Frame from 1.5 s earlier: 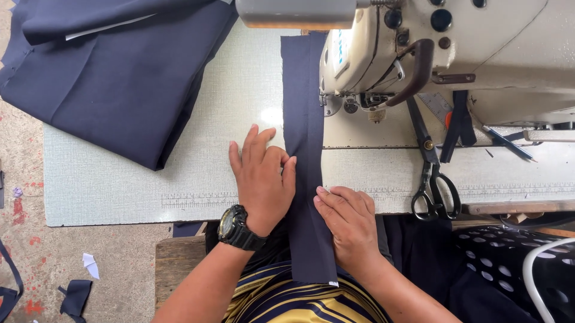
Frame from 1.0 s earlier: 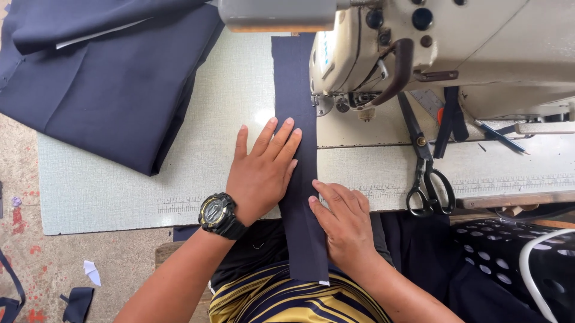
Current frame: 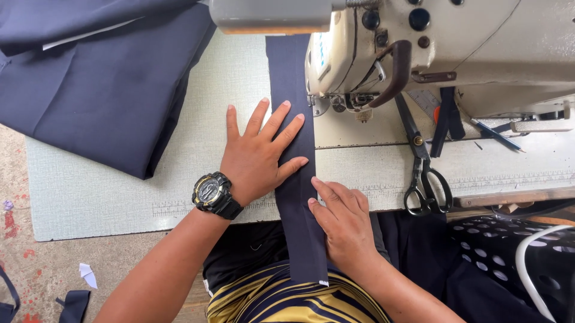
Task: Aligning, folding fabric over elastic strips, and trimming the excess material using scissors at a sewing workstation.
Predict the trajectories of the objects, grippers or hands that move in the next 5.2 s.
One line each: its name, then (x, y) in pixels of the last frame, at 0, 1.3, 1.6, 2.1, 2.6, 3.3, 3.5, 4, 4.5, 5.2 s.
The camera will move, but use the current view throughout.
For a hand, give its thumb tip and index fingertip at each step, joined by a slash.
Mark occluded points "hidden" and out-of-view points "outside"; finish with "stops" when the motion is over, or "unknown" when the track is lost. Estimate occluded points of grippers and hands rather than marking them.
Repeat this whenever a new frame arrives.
long navy fabric strip: (297, 155) (284, 117) (290, 126) (292, 130) (294, 126) (294, 118) (294, 116) (293, 116) (292, 87) (276, 83)
left hand: (306, 160)/(301, 118) (302, 189)/(303, 162) (293, 180)/(298, 177) (280, 188)/(292, 172) (305, 187)/(301, 152) (311, 161)/(304, 129) (312, 163)/(300, 123) (313, 168)/(304, 128) (310, 131)/(302, 91) (299, 172)/(303, 161)
right hand: (324, 208)/(313, 205) (305, 188)/(303, 177) (313, 185)/(302, 178) (314, 197)/(307, 189) (329, 213)/(311, 196) (322, 214)/(313, 201) (320, 214)/(313, 201) (319, 212)/(313, 200) (312, 184)/(313, 171) (314, 184)/(301, 171)

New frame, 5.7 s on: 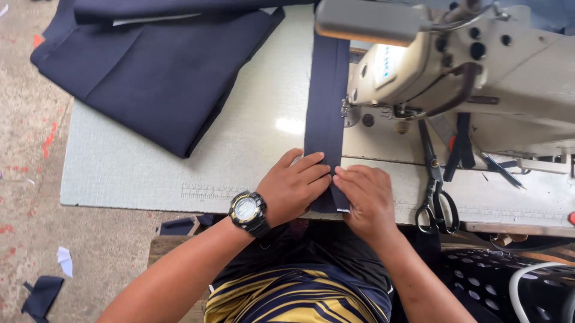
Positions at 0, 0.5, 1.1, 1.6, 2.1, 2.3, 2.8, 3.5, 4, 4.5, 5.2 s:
long navy fabric strip: (328, 92) (334, 94) (336, 97) (334, 97) (333, 98) (334, 96) (334, 73) (335, 74) (337, 78) (338, 67) (335, 64)
left hand: (319, 186)/(328, 179) (321, 192)/(331, 188) (335, 216)/(334, 197) (329, 187)/(330, 153) (331, 195)/(333, 159) (331, 192)/(334, 155) (330, 165)/(334, 132) (318, 178)/(332, 159) (324, 192)/(334, 179) (325, 169)/(335, 155) (330, 113)/(332, 109)
right hand: (342, 185)/(331, 178) (340, 191)/(337, 188) (341, 198)/(337, 193) (346, 206)/(340, 194) (343, 207)/(339, 196) (343, 203)/(339, 193) (342, 174)/(337, 166) (344, 175)/(340, 171) (341, 194)/(342, 186) (339, 174)/(343, 163) (346, 137)/(349, 128)

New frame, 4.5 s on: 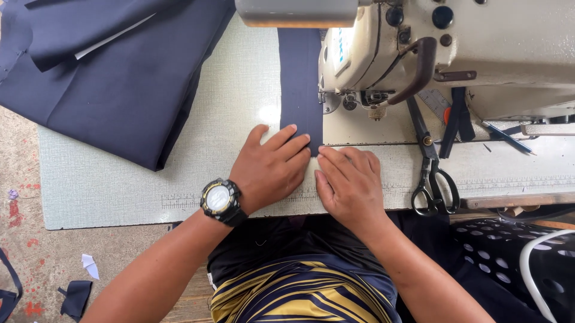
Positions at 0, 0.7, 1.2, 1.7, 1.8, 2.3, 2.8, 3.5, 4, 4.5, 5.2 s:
long navy fabric strip: (300, 49) (299, 46) (296, 38) outside outside (275, 64) (156, 230) (222, 192) (224, 198) (221, 199) (188, 207)
black tailor's scissors: (429, 155) (429, 155) (429, 155) (429, 155) (429, 155) (429, 155) (429, 155) (429, 155) (429, 155) (429, 155) (367, 235)
left hand: (303, 163)/(313, 146) (303, 101)/(305, 96) (304, 95)/(306, 90) (301, 32)/(307, 21) (310, 10)/(302, 14) (261, 45)/(252, 3) (193, 275)/(153, 239) (265, 213)/(261, 188) (299, 222)/(277, 180) (304, 223)/(274, 179) (268, 221)/(239, 183)
right hand: (316, 168)/(320, 156) (321, 126)/(323, 116) (353, 167)/(354, 156) (351, 166)/(348, 159) (351, 165)/(349, 158) (353, 168)/(352, 161) (344, 171)/(345, 159) (317, 187)/(316, 173) (352, 163)/(350, 153) (415, 203)/(427, 175) (371, 294)/(370, 238)

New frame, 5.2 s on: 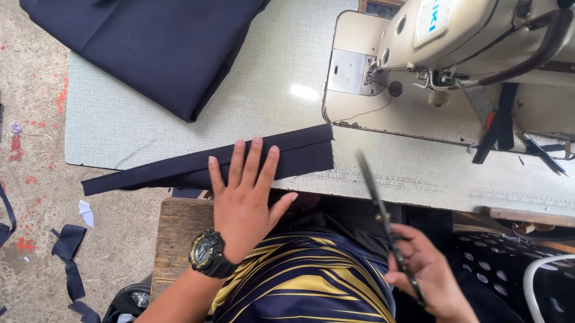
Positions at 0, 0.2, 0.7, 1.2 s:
long navy fabric strip: (220, 163) (216, 164) (207, 161) (208, 165)
black tailor's scissors: (386, 224) (355, 221) (355, 218) (341, 207)
left hand: (296, 193)/(275, 148) (292, 194)/(272, 150) (286, 191)/(260, 145) (287, 196)/(269, 152)
right hand: (384, 280)/(389, 228) (355, 274)/(360, 224) (350, 270)/(360, 221) (330, 253)/(343, 207)

